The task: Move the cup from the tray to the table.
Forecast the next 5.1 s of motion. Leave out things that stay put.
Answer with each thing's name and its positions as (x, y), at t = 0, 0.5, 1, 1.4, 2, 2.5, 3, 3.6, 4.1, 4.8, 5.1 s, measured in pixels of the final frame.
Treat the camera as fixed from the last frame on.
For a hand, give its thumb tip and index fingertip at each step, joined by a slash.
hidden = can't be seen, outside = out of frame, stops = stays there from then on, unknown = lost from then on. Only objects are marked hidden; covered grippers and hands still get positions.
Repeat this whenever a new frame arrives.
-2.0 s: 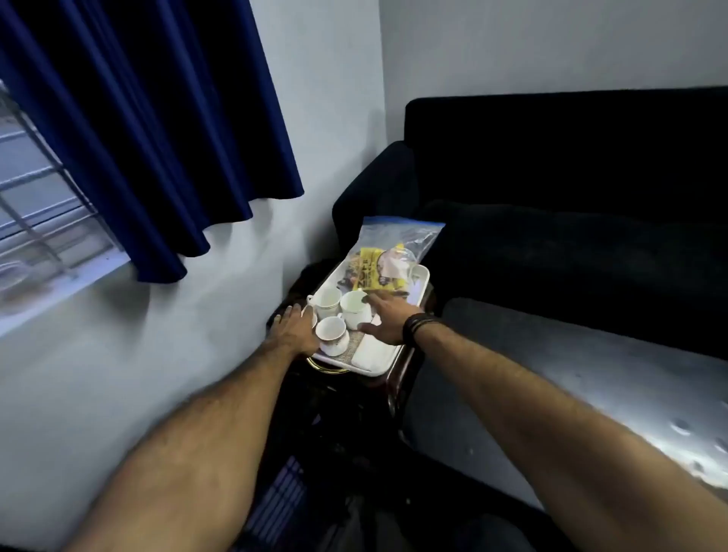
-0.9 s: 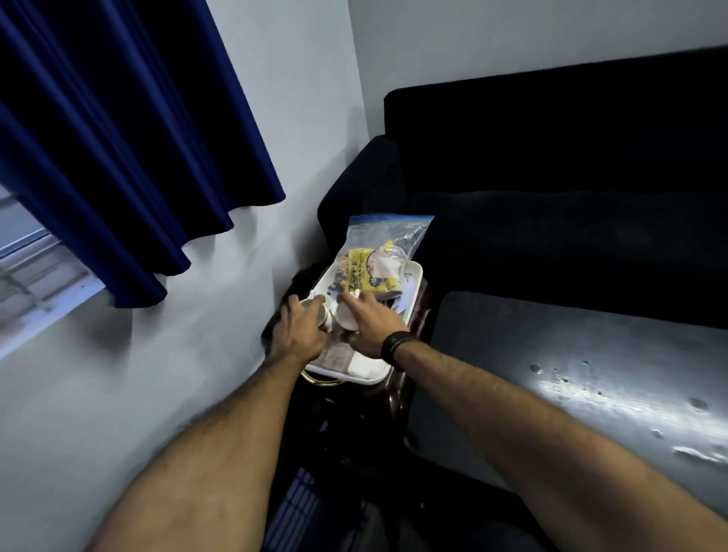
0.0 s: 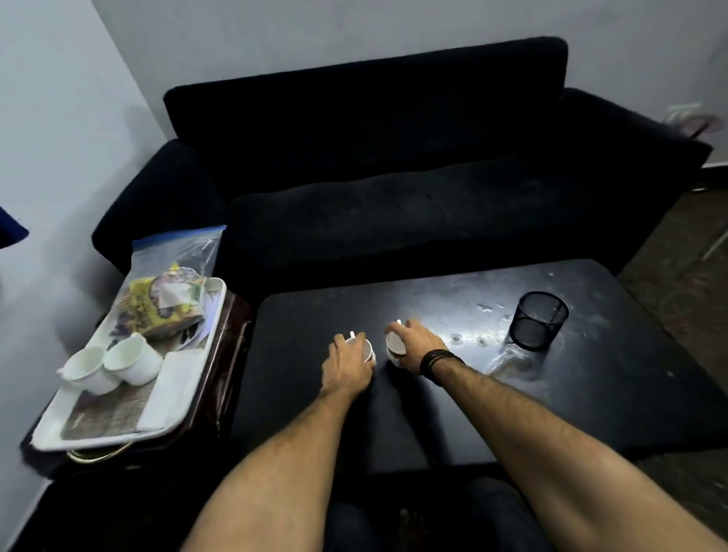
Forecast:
plain white cup: (91, 371) (91, 371) (91, 371) (91, 371) (91, 371) (99, 359) (108, 366) (253, 297) (351, 301) (361, 315) (361, 314)
plain white cup: (133, 361) (133, 361) (133, 361) (133, 361) (133, 361) (120, 360) (133, 348) (323, 278) (397, 293) (395, 309) (394, 310)
left hand: (372, 359)/(363, 338) (375, 364)/(366, 334) (374, 363)/(368, 332) (346, 344)/(326, 311) (130, 389)/(108, 357) (109, 371)/(79, 339) (110, 375)/(91, 352) (254, 314)/(253, 277) (353, 309)/(359, 286) (352, 327)/(371, 297) (362, 325)/(369, 290)
right hand: (390, 353)/(388, 332) (392, 356)/(389, 334) (393, 357)/(388, 333) (384, 353)/(376, 299) (180, 390)/(172, 346) (117, 379)/(121, 338) (132, 366)/(128, 327) (319, 293)/(319, 259) (398, 309)/(390, 278) (403, 321)/(387, 295) (407, 320)/(382, 285)

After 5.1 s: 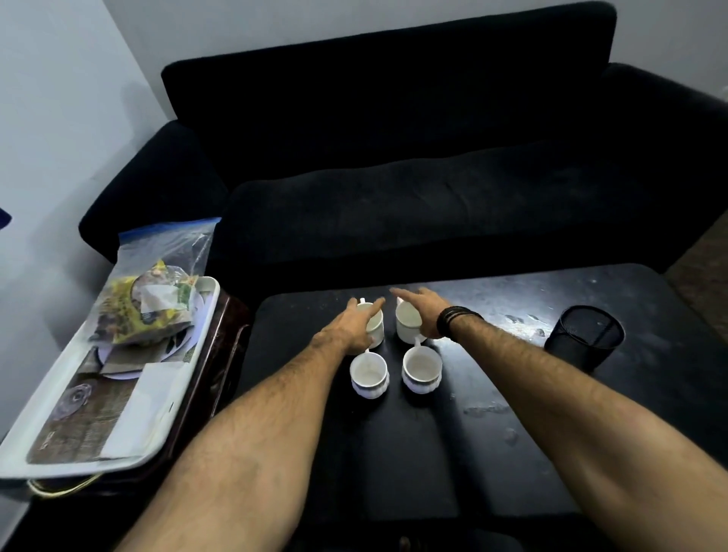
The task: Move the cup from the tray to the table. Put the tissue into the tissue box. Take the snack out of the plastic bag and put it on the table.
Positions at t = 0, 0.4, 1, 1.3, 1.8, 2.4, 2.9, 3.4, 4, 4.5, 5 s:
folded white tissue: (144, 410) (144, 410) (144, 410) (145, 406) (143, 348) (320, 317) (634, 307) (622, 325) (609, 330) stops
left hand: (371, 338)/(381, 297) (340, 332)/(330, 288) (151, 414)/(131, 392) (136, 430)/(114, 424) (162, 367)/(159, 365) (287, 327)/(285, 320) (520, 372)/(495, 352) (545, 382)/(514, 353) (518, 365)/(490, 333) (345, 362)/(319, 325) (168, 405)/(141, 369)
right hand: (424, 333)/(396, 291) (407, 302)/(385, 264) (199, 398)/(194, 360) (187, 410)/(172, 387) (144, 358)/(177, 378) (342, 317)/(342, 305) (661, 295)/(650, 276) (642, 303)/(619, 290) (593, 307)/(599, 250) (385, 330)/(386, 274) (196, 378)/(207, 334)

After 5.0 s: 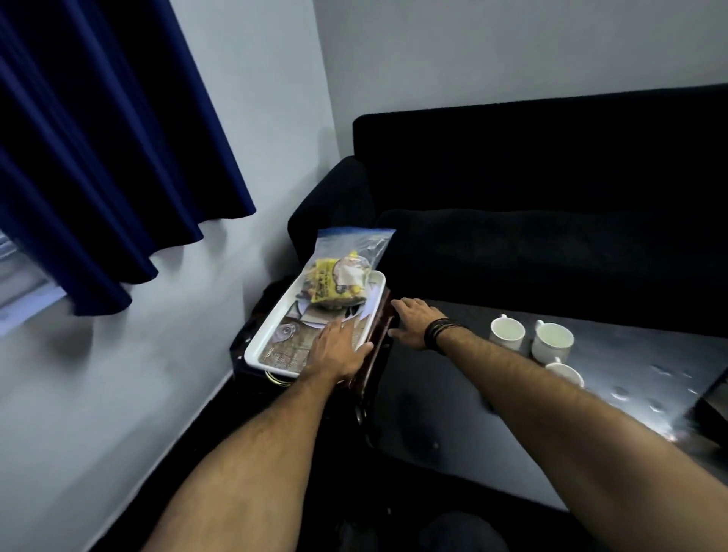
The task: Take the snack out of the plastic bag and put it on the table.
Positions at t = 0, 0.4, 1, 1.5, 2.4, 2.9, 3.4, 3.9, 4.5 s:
clear zip plastic bag with blue seal: (345, 265) (345, 265) (346, 267) (346, 273) (431, 322) (425, 343) (439, 355) (443, 361) (445, 364)
yellow soya chunks packet: (338, 280) (338, 280) (335, 281) (327, 287) (421, 332) (415, 354) (433, 366) (437, 378) (446, 375)
left hand: (370, 343)/(351, 316) (357, 333)/(337, 310) (357, 333)/(337, 317) (359, 333)/(337, 317) (409, 289)/(406, 309) (442, 305)/(434, 324) (440, 327)/(453, 330) (458, 336)/(456, 356) (445, 347)/(438, 356)
right hand: (388, 331)/(394, 305) (357, 297)/(370, 287) (352, 275)/(365, 295) (341, 282)/(369, 284) (438, 335)/(444, 324) (430, 395)/(436, 352) (444, 310)/(448, 323) (464, 348)/(461, 350) (460, 342)/(468, 339)

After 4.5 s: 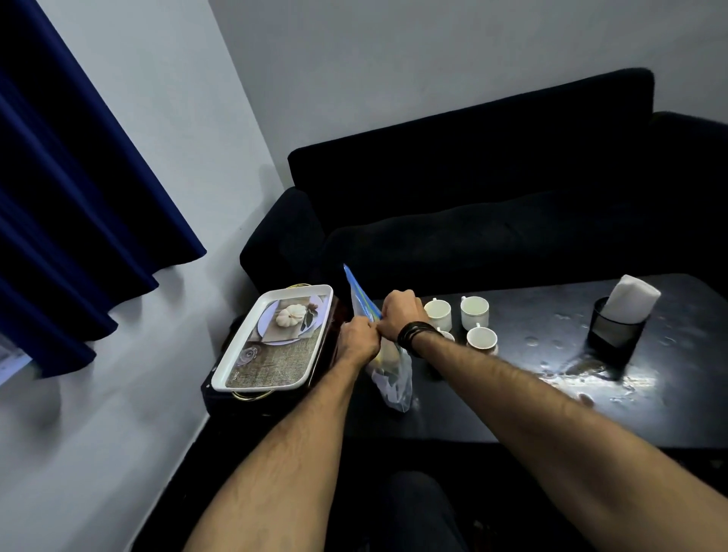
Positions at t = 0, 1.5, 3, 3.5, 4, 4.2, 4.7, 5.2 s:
clear zip plastic bag with blue seal: (383, 347) (378, 346) hidden (393, 343) (387, 338) (378, 332) (363, 332) (352, 337)
yellow soya chunks packet: (387, 356) (369, 351) hidden hidden (364, 334) (357, 314) (354, 277) (413, 275)
left hand: (372, 329)/(370, 339) (334, 334)/(328, 338) (341, 336)/(347, 357) (377, 370)/(385, 377) (346, 347)/(385, 360) (343, 342)/(380, 364) (372, 338)/(346, 341) (334, 357)/(331, 361)
right hand: (381, 322)/(387, 318) (407, 301)/(410, 296) unknown

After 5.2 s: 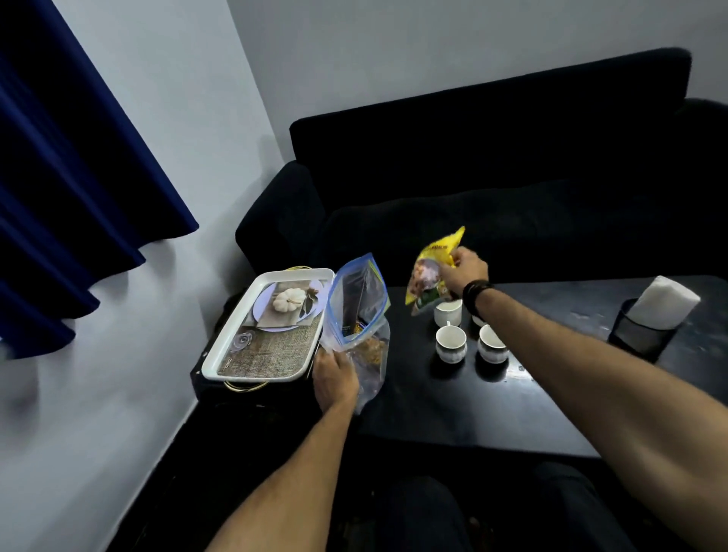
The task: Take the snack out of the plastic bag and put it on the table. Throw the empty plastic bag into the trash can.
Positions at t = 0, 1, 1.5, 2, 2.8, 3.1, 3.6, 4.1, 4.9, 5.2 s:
clear zip plastic bag with blue seal: (357, 330) (364, 339) (380, 337) (373, 339) (354, 341) (351, 348) (352, 336) (383, 283) (573, 227) outside
yellow soya chunks packet: (433, 267) (411, 348) stops
green snack packet: (432, 297) (439, 376) stops
small orange and dark snack packet: (369, 351) (370, 333) (368, 340) (366, 348) (401, 292) (390, 316) stops
left hand: (336, 352)/(332, 355) (361, 362)/(344, 367) (365, 378)/(362, 385) (364, 384)/(357, 381) (341, 369)/(339, 385) (340, 386)/(336, 396) (337, 364)/(338, 369) (386, 301)/(362, 288) (570, 245)/(557, 224) outside
right hand: (437, 264)/(443, 266) (373, 311)/(376, 312) unknown

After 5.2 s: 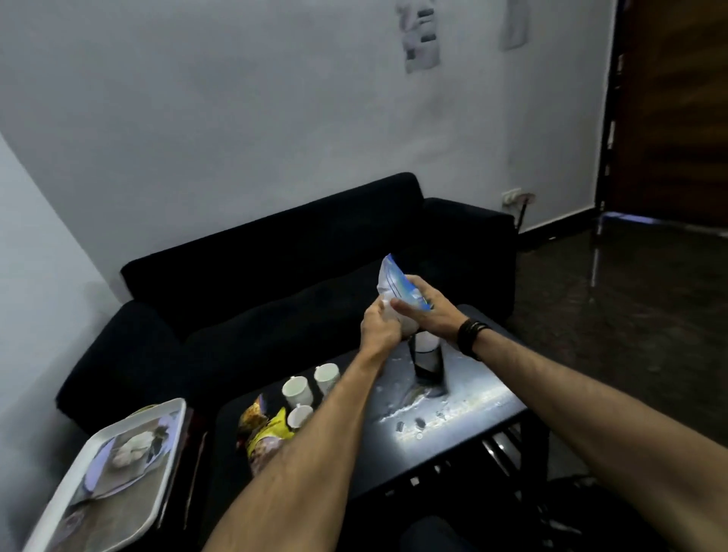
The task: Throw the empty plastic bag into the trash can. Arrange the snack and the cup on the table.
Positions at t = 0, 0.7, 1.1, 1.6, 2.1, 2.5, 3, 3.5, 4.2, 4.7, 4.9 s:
clear zip plastic bag with blue seal: (399, 294) (642, 449) outside outside outside outside hidden hidden hidden hidden hidden
yellow soya chunks packet: (268, 439) (268, 439) (268, 439) (268, 439) (268, 439) (268, 439) (268, 439) (268, 439) (259, 448) (244, 467) (244, 469)
green snack packet: (297, 457) (297, 457) (297, 457) (297, 457) (297, 457) (297, 457) (293, 457) (289, 457) (281, 475) (287, 452) (273, 456)
left hand: (402, 307)/(400, 302) (569, 476)/(552, 439) (577, 533)/(562, 497) (547, 531)/(535, 500) (545, 495)/(534, 463) (496, 435)/(490, 403) (326, 442)/(315, 413) (268, 484)/(253, 461) (261, 462)/(261, 456) (244, 480)/(241, 487) (248, 490)/(231, 472)
right hand: (390, 302)/(392, 283) (647, 452)/(656, 452) (625, 536)/(638, 545) outside (606, 516)/(608, 505) (544, 417)/(544, 410) (371, 396)/(373, 380) (289, 462)/(289, 437) (275, 489)/(273, 461) (291, 468)/(289, 448) (276, 471)/(272, 451)

